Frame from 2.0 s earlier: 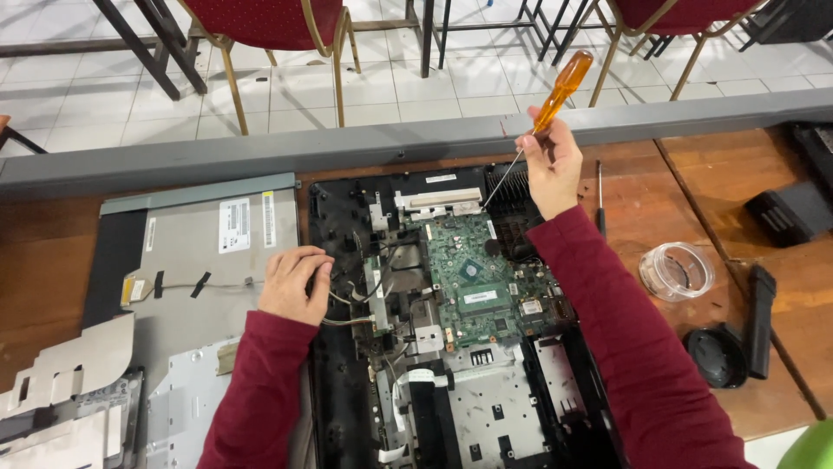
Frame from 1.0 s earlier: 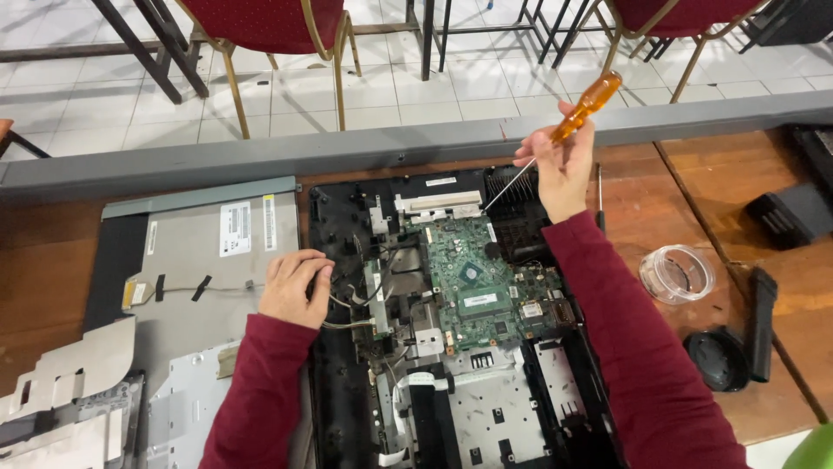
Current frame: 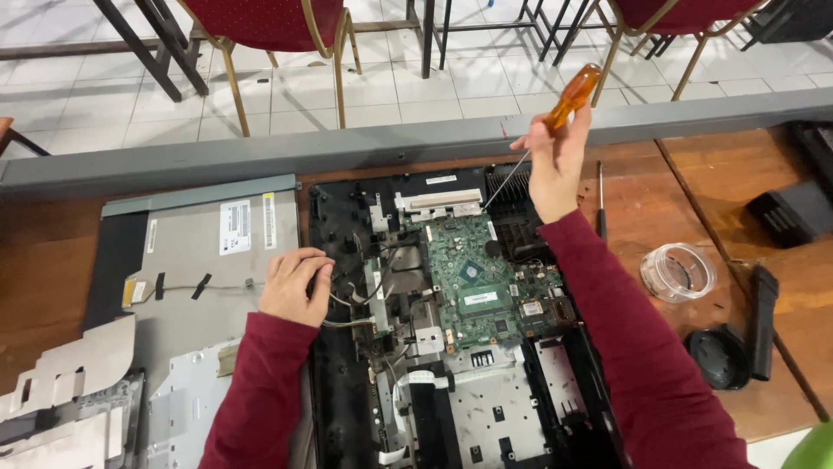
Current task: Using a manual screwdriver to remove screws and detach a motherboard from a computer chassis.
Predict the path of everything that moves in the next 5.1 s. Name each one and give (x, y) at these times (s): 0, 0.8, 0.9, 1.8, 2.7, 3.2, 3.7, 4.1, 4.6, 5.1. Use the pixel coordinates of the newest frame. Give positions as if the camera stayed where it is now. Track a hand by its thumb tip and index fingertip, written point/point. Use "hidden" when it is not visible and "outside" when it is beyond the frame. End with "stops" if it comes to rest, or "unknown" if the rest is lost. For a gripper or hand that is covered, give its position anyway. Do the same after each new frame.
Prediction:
orange-handled screwdriver: (554, 122) (570, 121) (567, 123) (566, 124) (568, 122) (580, 122) (543, 143) (541, 146) (552, 144) (595, 156)
small screw: (484, 210) (484, 210) (484, 210) (484, 210) (484, 210) (484, 210) (518, 275) (499, 263) (489, 257) (504, 289)
left hand: (329, 268)/(330, 265) (330, 268)/(330, 266) (329, 267)/(330, 266) (329, 268)/(331, 265) (328, 268)/(331, 265) (330, 267)/(330, 265) (329, 269)/(328, 258) (329, 267)/(330, 263) (333, 269)/(330, 261) (500, 303)/(488, 273)
right hand: (545, 122)/(583, 81) (560, 122)/(587, 84) (557, 123)/(581, 85) (553, 127)/(581, 86) (554, 125)/(581, 89) (576, 122)/(567, 107) (565, 124)/(555, 110) (562, 133)/(555, 129) (578, 132)/(567, 129) (626, 137)/(611, 129)

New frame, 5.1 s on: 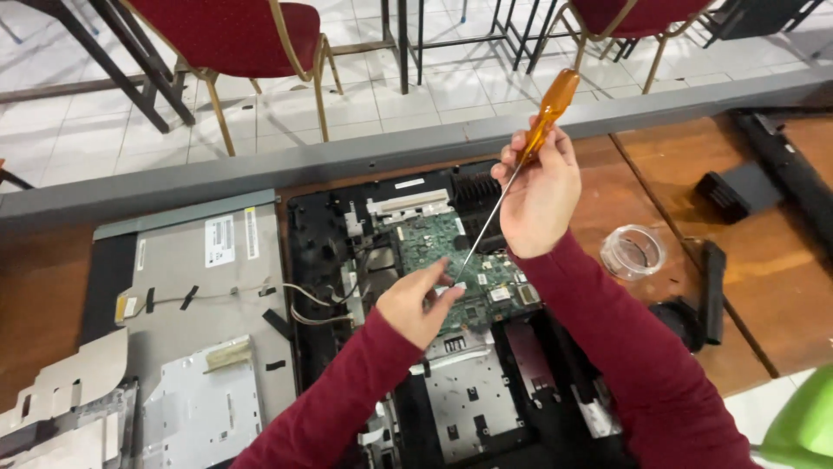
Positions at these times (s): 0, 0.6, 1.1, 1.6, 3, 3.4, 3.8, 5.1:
orange-handled screwdriver: (528, 149) outside outside outside (618, 261) (619, 259) (609, 244) (583, 227)
left hand: (461, 289)/(449, 262) (537, 206)/(544, 189) (545, 162)/(532, 161) (280, 233)/(283, 228) (293, 261)/(295, 253) stops
right hand: (553, 130)/(538, 124) outside outside outside (605, 260)/(608, 250) (604, 252)/(609, 242) (596, 243)/(599, 230) (581, 234)/(604, 222)

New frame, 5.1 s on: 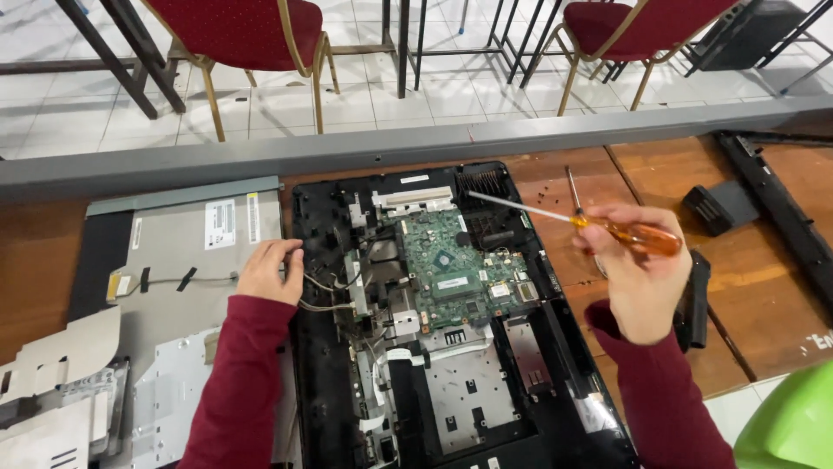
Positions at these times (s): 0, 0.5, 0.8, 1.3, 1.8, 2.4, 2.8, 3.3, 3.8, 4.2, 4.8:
orange-handled screwdriver: (592, 227) (514, 151) (471, 154) (472, 159) (471, 159) (472, 158) (458, 151) (448, 125) (450, 126) (459, 129) (447, 126)
right hand: (590, 233)/(613, 223) (529, 120)/(575, 69) (469, 143)/(489, 101) (478, 146)/(498, 109) (480, 146)/(500, 109) (480, 145)/(501, 107) (458, 143)/(470, 103) (466, 91)/(457, 75) (465, 93)/(462, 66) (488, 82)/(468, 92) (472, 60)/(446, 85)

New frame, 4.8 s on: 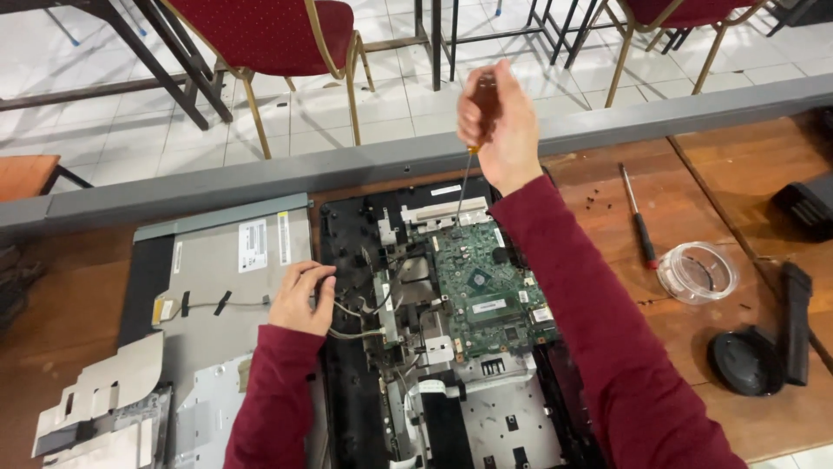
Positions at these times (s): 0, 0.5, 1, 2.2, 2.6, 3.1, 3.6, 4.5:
orange-handled screwdriver: (475, 141) (464, 148) (469, 139) (458, 142) (486, 138) (511, 154) (520, 149) (449, 141)
right hand: (501, 64)/(472, 95) (481, 79)/(458, 97) (485, 67)/(482, 88) (463, 68)/(453, 110) (521, 60)/(493, 85) (556, 94)/(543, 102) (547, 92)/(547, 101) (473, 75)/(437, 94)

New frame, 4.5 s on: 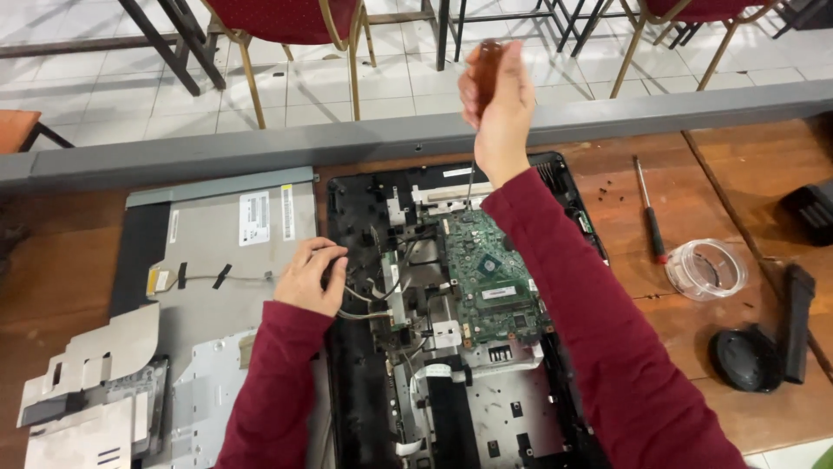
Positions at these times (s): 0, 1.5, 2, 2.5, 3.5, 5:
orange-handled screwdriver: (479, 117) (490, 132) (515, 117) (539, 128) (653, 246) (606, 240)
right hand: (513, 46)/(469, 65) (512, 50)/(486, 67) (542, 29)/(518, 64) (513, 130)/(528, 141) (684, 245)/(657, 233) (653, 228)/(618, 227)

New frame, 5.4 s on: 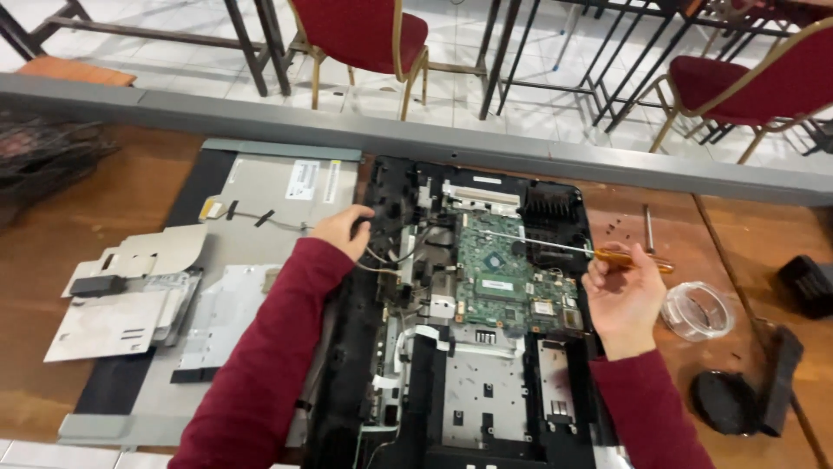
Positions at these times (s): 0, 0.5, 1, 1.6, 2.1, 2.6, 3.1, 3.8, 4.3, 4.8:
orange-handled screwdriver: (599, 254) (615, 258) (627, 262) (631, 253) (591, 156) (555, 159) (558, 162) (554, 139) (535, 111) (528, 115)
left hand: (364, 226)/(372, 214) (362, 230)/(379, 222) (358, 237)/(375, 225) (359, 234)/(374, 224) (359, 233)/(362, 201) stops
right hand: (638, 247)/(609, 243) (642, 254)/(628, 259) (652, 251)/(632, 254) (659, 248)/(660, 254) (606, 141)/(660, 97) (563, 159)/(605, 127) (570, 161)/(612, 130) (551, 133)/(596, 96) (549, 80)/(553, 60) (564, 68)/(529, 79)

